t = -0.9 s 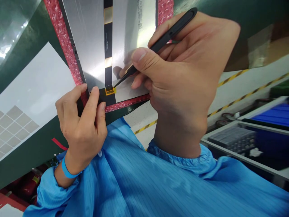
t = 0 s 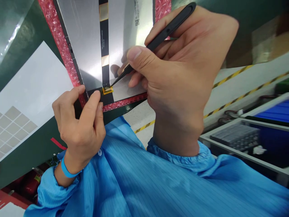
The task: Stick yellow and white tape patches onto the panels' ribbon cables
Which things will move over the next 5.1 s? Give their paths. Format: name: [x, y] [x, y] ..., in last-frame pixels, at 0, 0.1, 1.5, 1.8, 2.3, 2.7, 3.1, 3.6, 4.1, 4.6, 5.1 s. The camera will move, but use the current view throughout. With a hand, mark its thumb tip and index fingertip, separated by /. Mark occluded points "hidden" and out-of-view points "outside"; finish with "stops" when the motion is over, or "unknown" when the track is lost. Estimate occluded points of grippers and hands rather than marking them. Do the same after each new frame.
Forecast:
black tweezers: [154, 43] [154, 43] [162, 44] [145, 68] [11, 94] [8, 94] [11, 92] [9, 91] [169, 22] [162, 25] [142, 42]
small white tape patch: [18, 121] [18, 121] [18, 121] [18, 121] [18, 121] [18, 121] [23, 125] [11, 133] [119, 74] [116, 83] [108, 94]
left hand: [98, 108]/[102, 94] [97, 108]/[106, 94] [121, 110]/[118, 86] [95, 127]/[84, 110] [43, 124]/[24, 110] [45, 123]/[23, 110] [45, 124]/[26, 109] [41, 124]/[16, 109] [78, 115]/[77, 103] [97, 107]/[96, 91] [98, 108]/[98, 91]
right hand: [119, 46]/[140, 54] [118, 42]/[141, 56] [140, 39]/[161, 46] [76, 50]/[95, 51] outside/[18, 90] outside/[16, 92] [2, 98]/[12, 96] outside/[27, 79] [153, 8]/[161, 23] [137, 15]/[158, 26] [113, 46]/[131, 46]

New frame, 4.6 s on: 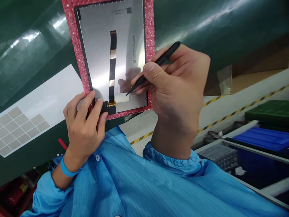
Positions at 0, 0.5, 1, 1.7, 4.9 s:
black tweezers: [154, 68] [141, 74] [139, 74] [139, 75] hidden
display panel on red bubble wrap: [113, 55] [113, 55] [113, 55] [113, 55] [72, 97]
small white tape patch: [121, 98] [115, 104] [114, 104] [115, 104] hidden
left hand: [103, 114]/[105, 101] [104, 115]/[106, 101] [106, 115]/[106, 102] [109, 116]/[112, 106] [56, 132]/[61, 107]
right hand: [139, 60]/[151, 67] [122, 74]/[134, 75] [122, 75]/[130, 76] [120, 74]/[130, 76] unknown

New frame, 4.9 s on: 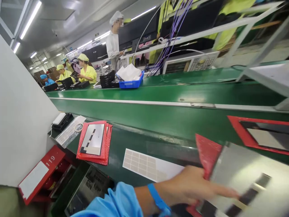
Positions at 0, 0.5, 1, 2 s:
display panel on red bubble wrap: [251, 187] [100, 132] [101, 132] hidden
display panel on red bubble wrap: [266, 135] [266, 135] [266, 135] [255, 115]
left hand: [244, 188]/[219, 180] [92, 132]/[92, 132] [102, 125]/[96, 123] [229, 105]/[222, 103]

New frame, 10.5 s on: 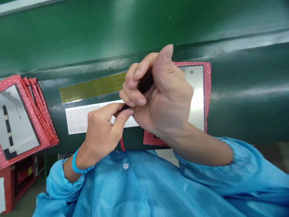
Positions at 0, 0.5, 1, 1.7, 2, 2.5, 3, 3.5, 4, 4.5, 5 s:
black tweezers: [144, 86] [136, 59] [131, 66] [131, 67] [132, 65] [130, 66] [227, 70] [223, 104] [219, 107] [211, 107] [212, 107]
small yellow tape patch: hidden hidden [121, 88] [121, 88] [121, 88] [121, 88] [186, 100] [196, 123] [191, 123] [187, 123] [187, 123]
left hand: [133, 111]/[135, 113] [105, 90]/[109, 83] [112, 93]/[111, 85] [113, 94]/[113, 86] [112, 95]/[111, 85] [113, 94]/[110, 85] [110, 89]/[112, 77] [168, 133]/[180, 127] [170, 134]/[179, 128] [171, 135]/[183, 130] [171, 136]/[184, 130]
right hand: [143, 45]/[138, 83] [119, 62]/[130, 63] [115, 74]/[126, 73] [114, 76]/[124, 75] [120, 75]/[125, 74] [118, 77]/[124, 74] [210, 77]/[210, 79] [202, 110]/[214, 106] [192, 106]/[224, 111] [194, 107]/[224, 107] [195, 105]/[224, 109]

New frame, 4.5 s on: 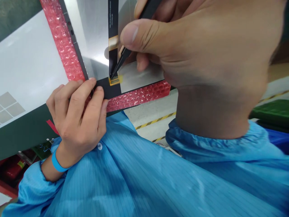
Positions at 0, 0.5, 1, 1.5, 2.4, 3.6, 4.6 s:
black tweezers: [138, 27] [138, 27] [141, 23] [142, 21] [162, 9] hidden outside
small white tape patch: [6, 100] [6, 100] [6, 100] [6, 100] [6, 100] [6, 100] [20, 115]
left hand: [103, 105]/[110, 94] [104, 106]/[111, 93] [106, 106]/[118, 94] [112, 105]/[122, 84] [122, 108]/[127, 76] [66, 128]/[65, 111] [33, 121]/[13, 104]
right hand: [115, 40]/[155, 16] [117, 36]/[156, 20] [116, 40]/[162, 16] [109, 43]/[134, 22] outside/[162, 10] unknown

